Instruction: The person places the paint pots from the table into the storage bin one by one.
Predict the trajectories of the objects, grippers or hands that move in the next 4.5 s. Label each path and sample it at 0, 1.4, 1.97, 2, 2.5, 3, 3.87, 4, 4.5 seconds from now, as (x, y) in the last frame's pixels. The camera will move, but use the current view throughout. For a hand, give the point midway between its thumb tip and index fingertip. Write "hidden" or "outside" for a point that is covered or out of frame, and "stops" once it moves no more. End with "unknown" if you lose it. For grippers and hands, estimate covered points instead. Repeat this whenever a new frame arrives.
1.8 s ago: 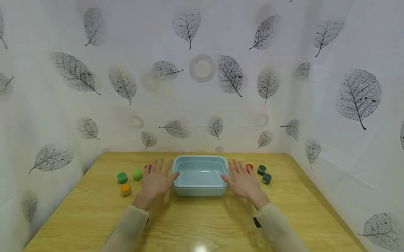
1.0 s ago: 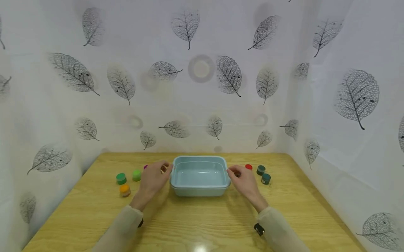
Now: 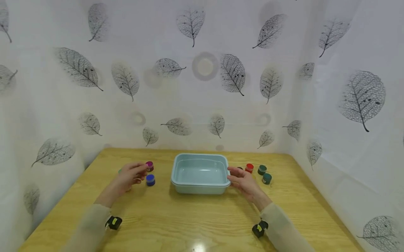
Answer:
orange paint pot: (127, 186) (127, 186) (127, 185) (127, 185) (127, 185) (127, 185) (127, 181) (128, 180) (132, 173)
left hand: (147, 167) (126, 181) (128, 185) (128, 185) (129, 186) (129, 186) (129, 183) (131, 182) (135, 174)

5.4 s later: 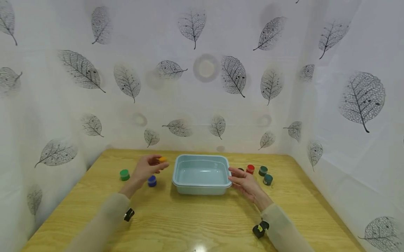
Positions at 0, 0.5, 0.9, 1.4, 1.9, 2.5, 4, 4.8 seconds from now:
orange paint pot: (162, 161) (171, 160) (181, 160) (194, 160) (202, 163) (211, 164) (218, 171) (217, 171)
left hand: (165, 161) (173, 160) (183, 159) (196, 160) (203, 164) (213, 164) (218, 172) (217, 171)

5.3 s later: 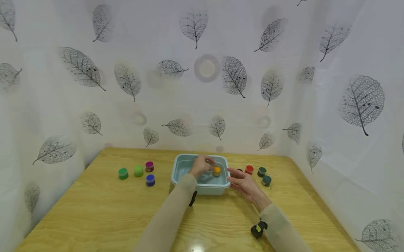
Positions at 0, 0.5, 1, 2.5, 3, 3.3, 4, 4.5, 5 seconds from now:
left hand: (215, 167) (210, 163) (203, 161) (166, 159) (158, 165) (154, 169) (152, 178) stops

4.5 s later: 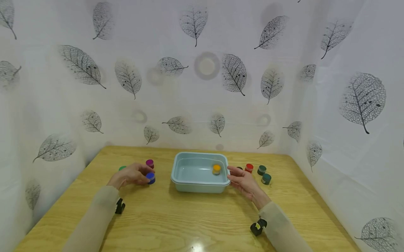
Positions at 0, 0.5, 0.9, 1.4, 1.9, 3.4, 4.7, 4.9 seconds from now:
blue paint pot: (151, 178) (151, 178) (151, 175) (154, 167) (161, 164) (187, 159) (204, 163) (205, 163)
left hand: (152, 177) (152, 176) (152, 174) (155, 166) (163, 163) (191, 158) (208, 163) (209, 164)

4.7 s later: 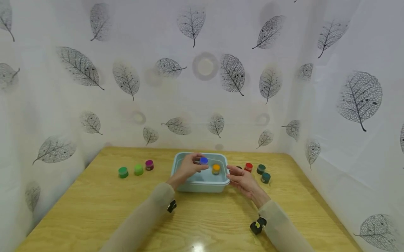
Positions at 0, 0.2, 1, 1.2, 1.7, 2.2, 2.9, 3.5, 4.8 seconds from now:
blue paint pot: (204, 162) (205, 163) (214, 170) (214, 173) (215, 175) stops
left hand: (207, 163) (208, 164) (215, 171) (215, 174) (215, 176) (215, 177) (214, 176) (217, 172) (192, 162)

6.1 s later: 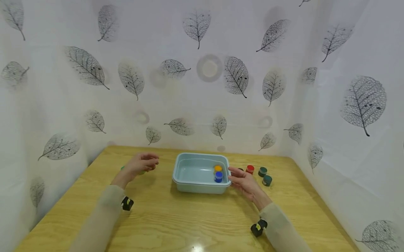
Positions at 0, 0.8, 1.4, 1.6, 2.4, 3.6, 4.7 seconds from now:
green paint pot: (123, 168) (123, 168) (123, 168) (123, 168) (126, 171) (138, 162) (166, 157)
left hand: (158, 160) (140, 158) (130, 161) (128, 164) (126, 170) (138, 160) (168, 154)

